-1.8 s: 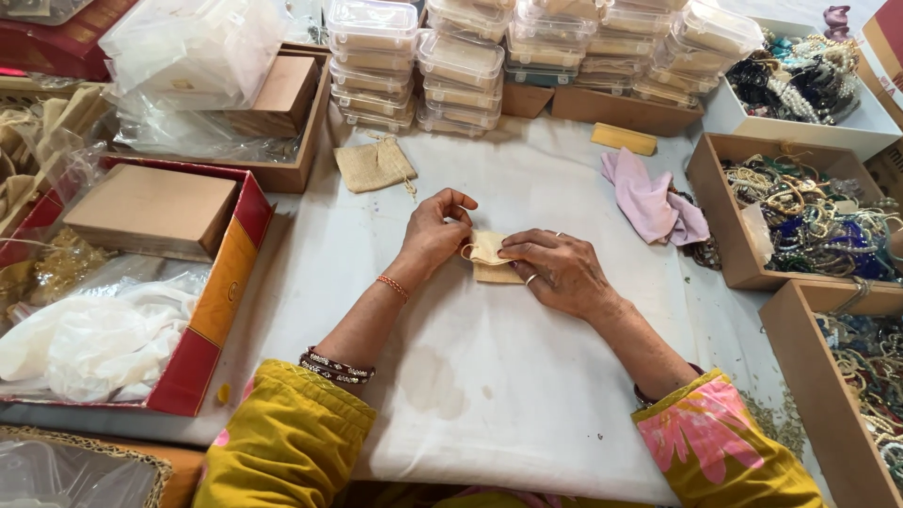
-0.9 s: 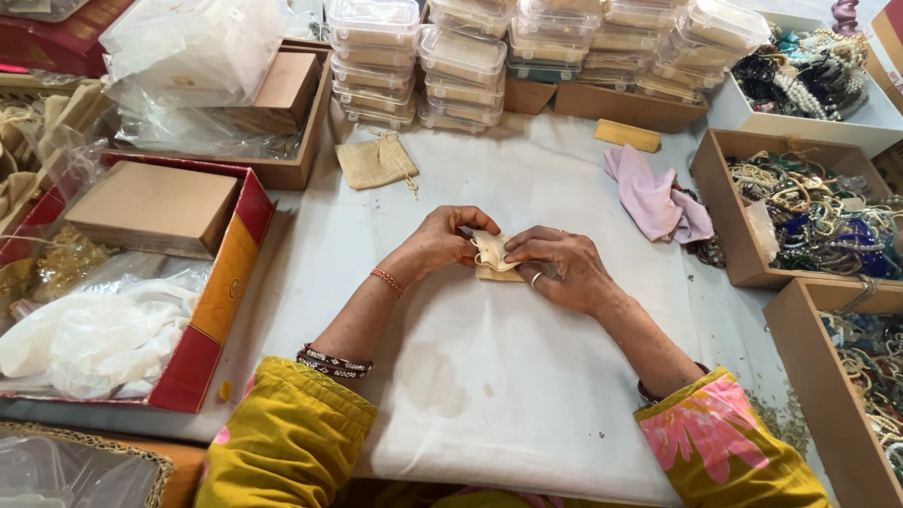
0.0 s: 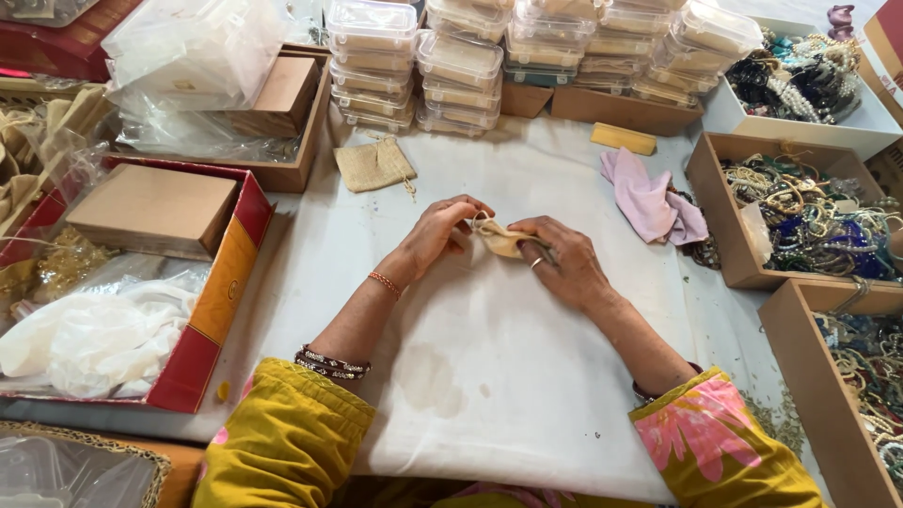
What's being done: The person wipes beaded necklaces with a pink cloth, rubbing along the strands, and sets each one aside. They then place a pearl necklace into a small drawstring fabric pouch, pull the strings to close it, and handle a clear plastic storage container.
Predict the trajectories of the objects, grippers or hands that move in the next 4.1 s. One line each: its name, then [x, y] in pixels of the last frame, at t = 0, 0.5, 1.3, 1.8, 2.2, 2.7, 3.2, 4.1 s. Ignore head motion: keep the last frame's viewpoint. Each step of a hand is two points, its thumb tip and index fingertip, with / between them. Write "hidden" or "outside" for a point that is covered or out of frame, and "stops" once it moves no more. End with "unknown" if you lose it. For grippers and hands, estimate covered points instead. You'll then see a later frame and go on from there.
beige drawstring fabric pouch: [506, 241] [516, 244] [509, 243] [509, 264] [504, 267] [509, 267] [514, 265] [518, 267]
left hand: [471, 211]/[490, 218] [509, 244]/[509, 216] [486, 237]/[500, 213] [479, 211]/[492, 204] [495, 258]/[508, 209] [493, 264]/[512, 206] [507, 236]/[517, 230] [505, 230]/[500, 243]
right hand: [523, 249]/[512, 229] [528, 238]/[522, 217] [534, 247]/[534, 239] [521, 240]/[520, 229] [505, 251]/[511, 230] [518, 242]/[521, 232] [538, 235]/[536, 223] [538, 231]/[536, 224]

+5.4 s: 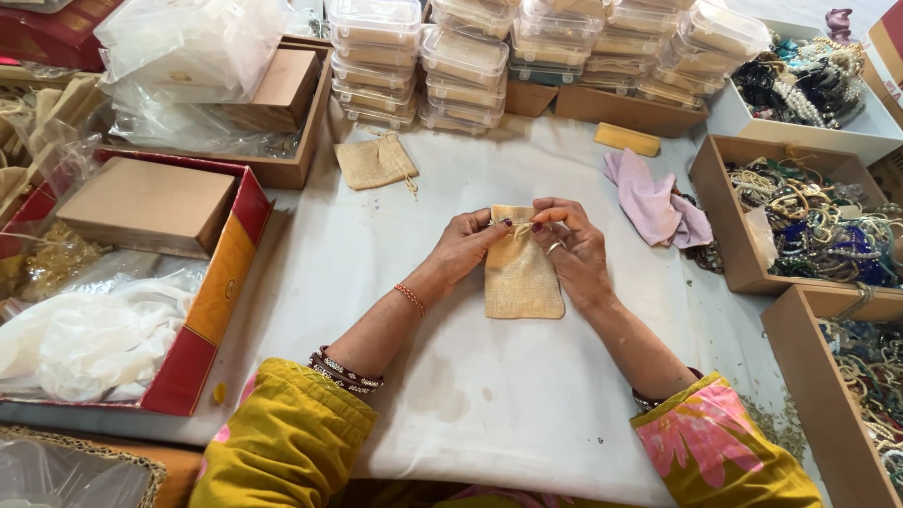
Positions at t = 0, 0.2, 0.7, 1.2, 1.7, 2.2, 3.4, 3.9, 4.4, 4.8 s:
beige drawstring fabric pouch: [519, 264] [517, 265] [516, 264] [519, 269] [522, 267] [521, 281] [512, 289] [499, 245] [513, 238] [519, 250]
left hand: [508, 224]/[518, 226] [508, 223]/[518, 225] [509, 230]/[516, 223] [513, 224]/[528, 230] [514, 234]/[525, 231] [505, 234]/[519, 212] [514, 306]/[525, 249] [492, 230]/[489, 209] [515, 230]/[511, 210] [506, 234]/[518, 227]
right hand: [533, 229]/[535, 221] [525, 239]/[524, 228] [537, 252]/[520, 237] [523, 242]/[526, 229] [537, 237]/[546, 197] [540, 255]/[538, 240] [539, 326]/[539, 297] [502, 289]/[507, 239] [535, 233]/[529, 220] [514, 254]/[519, 210]

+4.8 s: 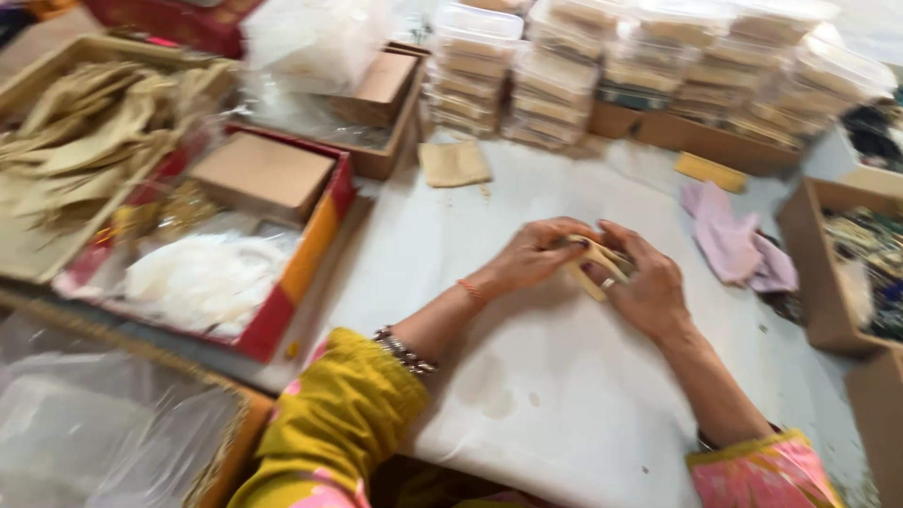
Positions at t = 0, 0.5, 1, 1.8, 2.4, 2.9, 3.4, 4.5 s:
beige drawstring fabric pouch: [595, 265] [590, 261] [584, 259] [587, 243] [597, 223] [603, 221] [597, 224] [594, 225]
left hand: [585, 248]/[597, 243] [584, 244]/[586, 227] [583, 244]/[581, 227] [557, 197]/[547, 160] [88, 286]/[54, 225] outside outside outside
right hand: [590, 268]/[602, 225] [592, 269]/[590, 241] [581, 269]/[594, 239] [585, 249]/[602, 232] [597, 234]/[615, 216] [601, 232]/[616, 217] [598, 235]/[618, 217] [594, 241]/[614, 211]

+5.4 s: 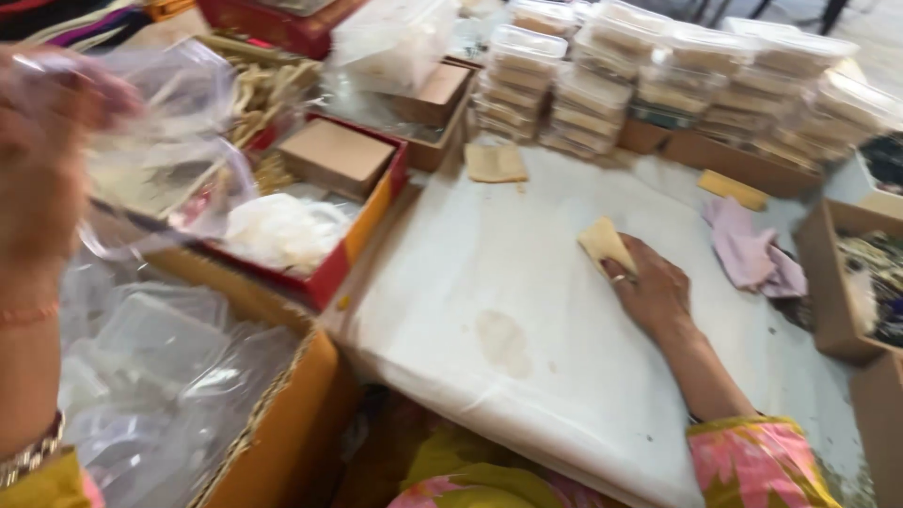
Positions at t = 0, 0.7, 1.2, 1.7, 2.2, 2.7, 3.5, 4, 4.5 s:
beige drawstring fabric pouch: [607, 247] [615, 248] [622, 249] [599, 241] [576, 269] [577, 273] [583, 255] [587, 261] [593, 246]
clear plastic hinged container: [152, 148] [626, 271] [592, 255] [597, 246] [590, 255] [592, 255] [588, 235] [591, 249] [598, 238]
left hand: [76, 75]/[114, 100] [619, 226]/[619, 220] [575, 208]/[572, 217] [576, 204]/[586, 216] [586, 222]/[589, 222] [570, 256]/[590, 228] [567, 228]/[579, 208] [593, 241]/[591, 239] [584, 272]/[596, 230]
right hand: [608, 264]/[618, 235] [613, 273]/[620, 257] [626, 270]/[639, 247] [613, 253]/[619, 229] [591, 270]/[590, 254] [599, 268]/[599, 258] [630, 251]/[653, 223] [642, 246]/[626, 246] [630, 249]/[629, 238]

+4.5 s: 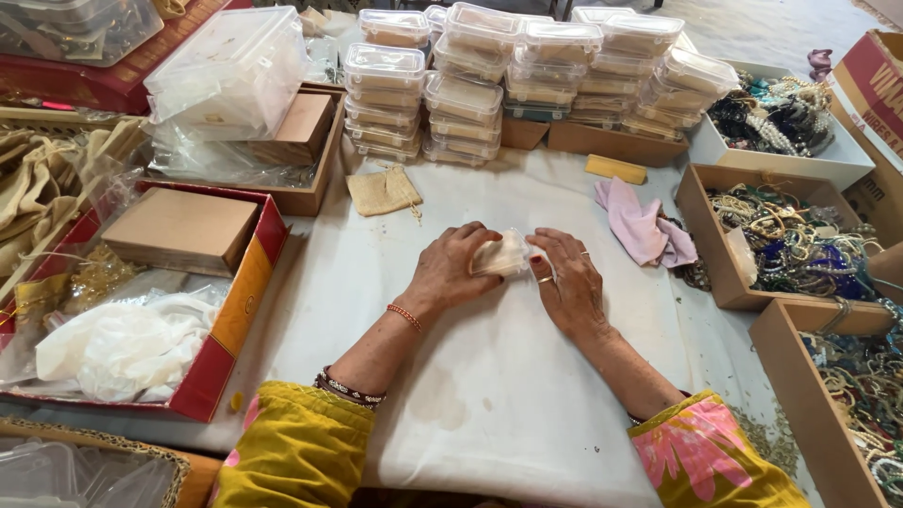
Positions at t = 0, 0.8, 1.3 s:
left hand: [498, 285]/[496, 239] [510, 265]/[503, 240] [505, 257]/[503, 229]
right hand: [533, 255]/[530, 241] [517, 272]/[533, 226] [530, 254]/[543, 224]

